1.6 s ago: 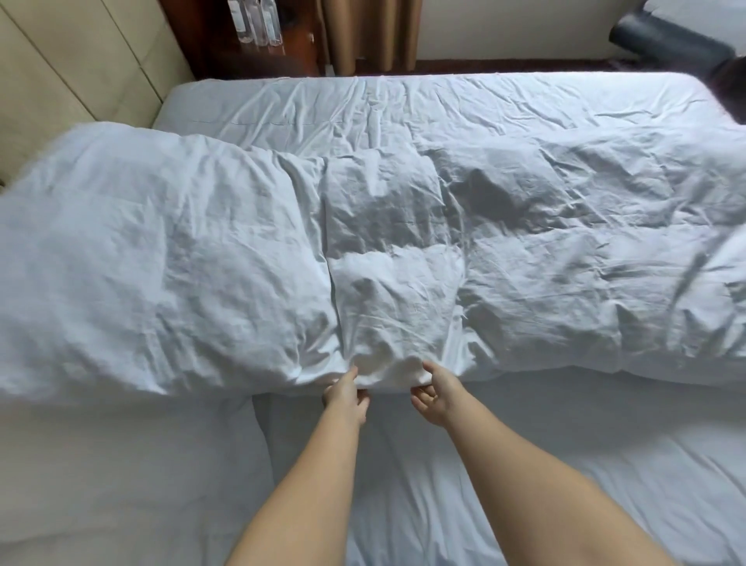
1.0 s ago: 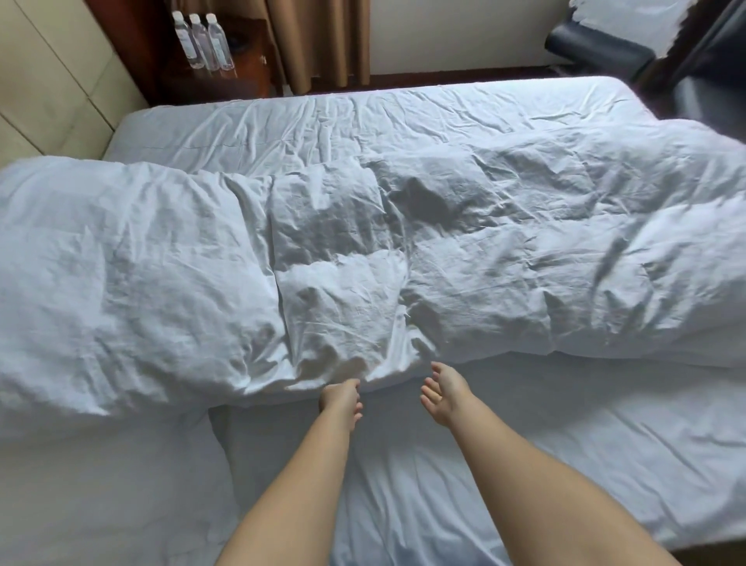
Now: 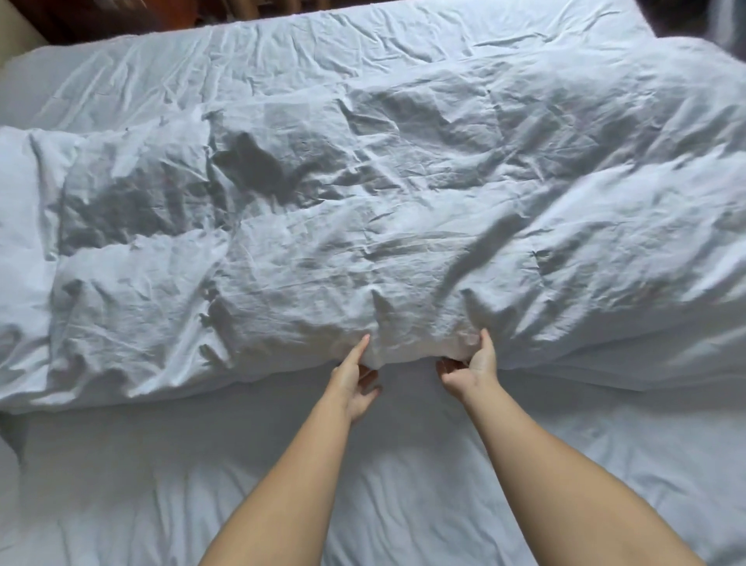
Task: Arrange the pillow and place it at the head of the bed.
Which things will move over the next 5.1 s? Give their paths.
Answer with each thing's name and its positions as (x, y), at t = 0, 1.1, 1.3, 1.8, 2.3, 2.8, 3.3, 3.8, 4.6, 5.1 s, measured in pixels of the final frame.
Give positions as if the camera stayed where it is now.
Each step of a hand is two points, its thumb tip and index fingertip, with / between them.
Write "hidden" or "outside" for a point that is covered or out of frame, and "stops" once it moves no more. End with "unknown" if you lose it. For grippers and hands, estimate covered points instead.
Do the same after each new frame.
white quilted duvet: (280, 228) (290, 225) (289, 225) (292, 198) (292, 198) (292, 198) (292, 198) (703, 161) outside (729, 157)
left hand: (374, 338)/(376, 350) (378, 344)/(376, 333) (385, 338)/(391, 331) (461, 397)/(474, 405) (602, 442)/(593, 413) (710, 400)/(694, 380) outside outside outside outside
right hand: (475, 321)/(454, 326) (483, 325)/(483, 319) (484, 328)/(482, 325) (557, 411)/(538, 398) (698, 446)/(690, 441) outside outside outside outside outside

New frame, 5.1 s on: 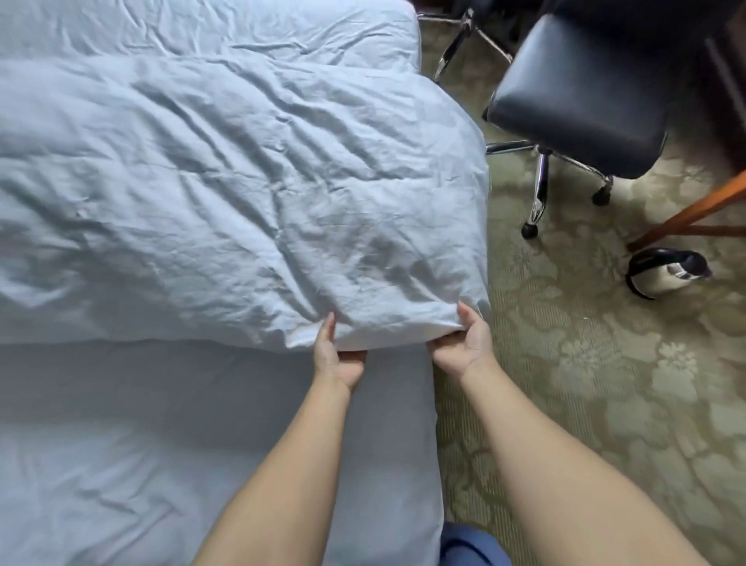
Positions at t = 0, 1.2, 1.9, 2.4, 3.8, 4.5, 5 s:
white quilted duvet: (175, 193) (149, 184) (335, 119) (374, 150) (342, 163) (319, 152) (315, 183)
left hand: (341, 312)/(351, 310) (414, 325)/(376, 314) (538, 286)/(515, 293) (616, 292)/(573, 281) (489, 306)/(457, 351) (523, 286)/(507, 279) (483, 310)/(456, 354)
right hand: (445, 300)/(435, 297) (453, 301)/(451, 299) (544, 265)/(540, 263) (522, 259)/(493, 259) (521, 263)/(498, 269) (482, 248)/(475, 257) (485, 259)/(466, 262)

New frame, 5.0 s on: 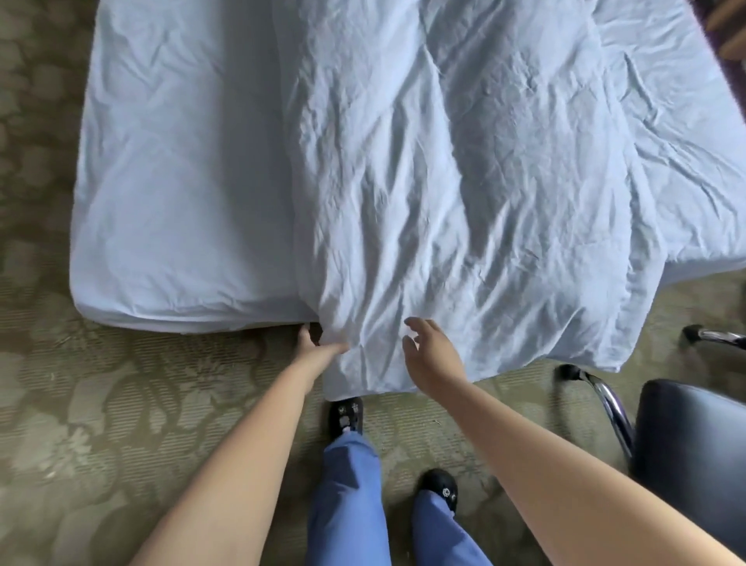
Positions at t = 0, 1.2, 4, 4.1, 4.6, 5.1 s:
white quilted duvet: (443, 105) (506, 102) outside outside outside outside
left hand: (351, 345)/(306, 327) (437, 422)/(417, 404) outside outside outside outside
right hand: (408, 334)/(405, 317) (433, 449)/(458, 364) outside outside outside outside

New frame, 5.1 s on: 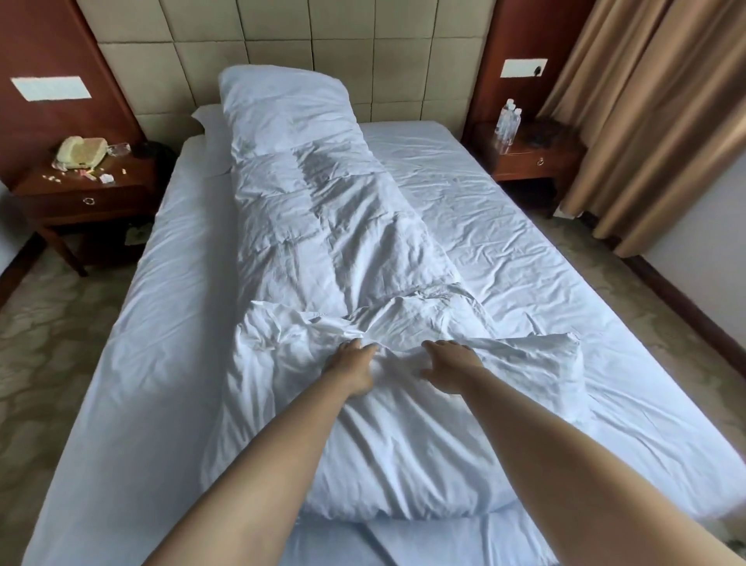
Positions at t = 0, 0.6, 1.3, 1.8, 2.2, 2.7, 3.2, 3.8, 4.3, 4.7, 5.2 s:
white quilted duvet: (338, 251) (396, 235) (370, 242) (384, 235) (385, 236) (391, 235) (393, 240) (392, 221) (359, 230) (347, 236) (344, 248)
left hand: (367, 375)/(376, 345) (440, 354)/(424, 345) (424, 355)/(422, 352) (475, 359)/(457, 355) (448, 312)/(434, 317) (446, 314)/(426, 322) (416, 389)/(410, 361) (383, 285)/(380, 279) (378, 299)/(369, 296) (378, 298)/(369, 301) (366, 318)/(347, 323)
right hand: (419, 367)/(424, 346) (461, 331)/(463, 323) (457, 313)/(467, 307) (446, 303)/(445, 319) (492, 323)/(492, 326) (483, 334)/(485, 337) (539, 384)/(521, 364) (507, 247)/(494, 246) (461, 287)/(457, 289) (412, 275)/(416, 282) (415, 316)/(416, 319)

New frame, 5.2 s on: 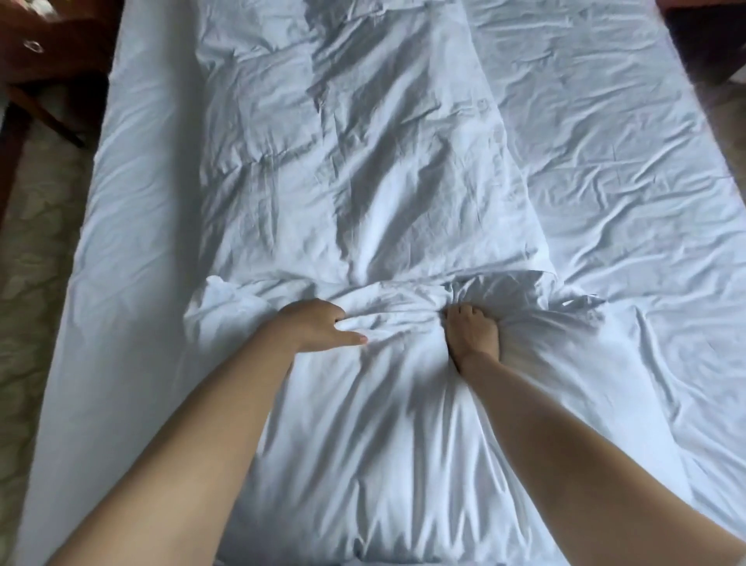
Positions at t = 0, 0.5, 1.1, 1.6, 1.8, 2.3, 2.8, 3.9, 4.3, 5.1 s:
white quilted duvet: (350, 193) (351, 198) (338, 217) (321, 237) (310, 245) (266, 234) (323, 222) (356, 195) (355, 208) (356, 215)
left hand: (369, 336)/(342, 331) (359, 334)/(328, 347) (308, 408)/(289, 350) (278, 405)/(282, 368) (265, 413)/(263, 371) (211, 362)/(211, 334) (312, 366)/(321, 329) (355, 351)/(347, 291) (365, 368)/(360, 326) (326, 402)/(362, 353)
right hand: (453, 313)/(455, 310) (430, 309)/(444, 321) (404, 374)/(427, 337) (418, 391)/(428, 366) (388, 420)/(404, 386) (360, 338)/(372, 289) (368, 388)/(387, 341) (387, 342)/(398, 282) (436, 375)/(428, 327) (469, 431)/(476, 368)

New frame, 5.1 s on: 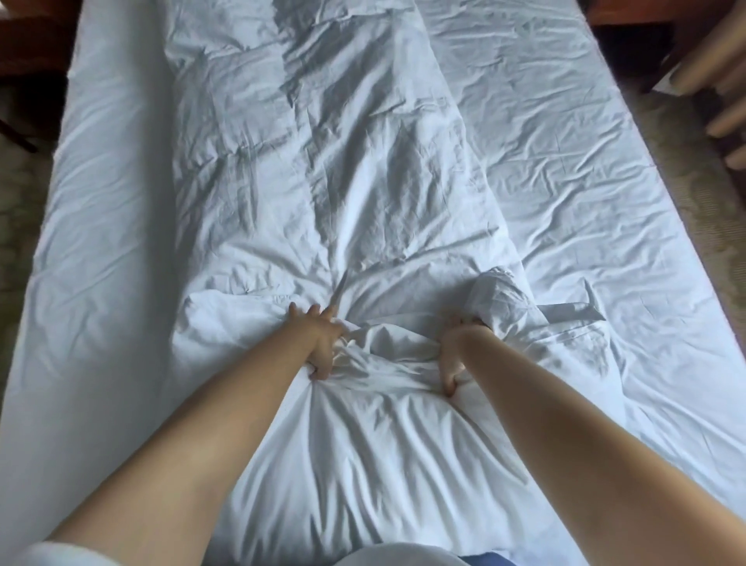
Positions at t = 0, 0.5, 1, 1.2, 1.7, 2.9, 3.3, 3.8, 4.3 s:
white quilted duvet: (332, 198) (328, 198) (294, 120) (288, 99) (301, 127) (334, 186) (331, 195) (337, 181) (330, 157)
left hand: (311, 375)/(343, 331) (315, 397)/(332, 370) (253, 263)/(264, 250) (243, 260)/(251, 247) (285, 234)/(296, 237) (349, 417)/(339, 383) (349, 403)/(339, 364) (341, 390)/(334, 351) (346, 282)/(333, 245)
right hand: (446, 390)/(448, 337) (451, 398)/(447, 369) (386, 219)/(397, 210) (383, 207)/(393, 198) (373, 244)/(378, 202) (404, 424)/(404, 362) (394, 399)/(397, 352) (403, 385)/(406, 334) (397, 277)/(396, 236)

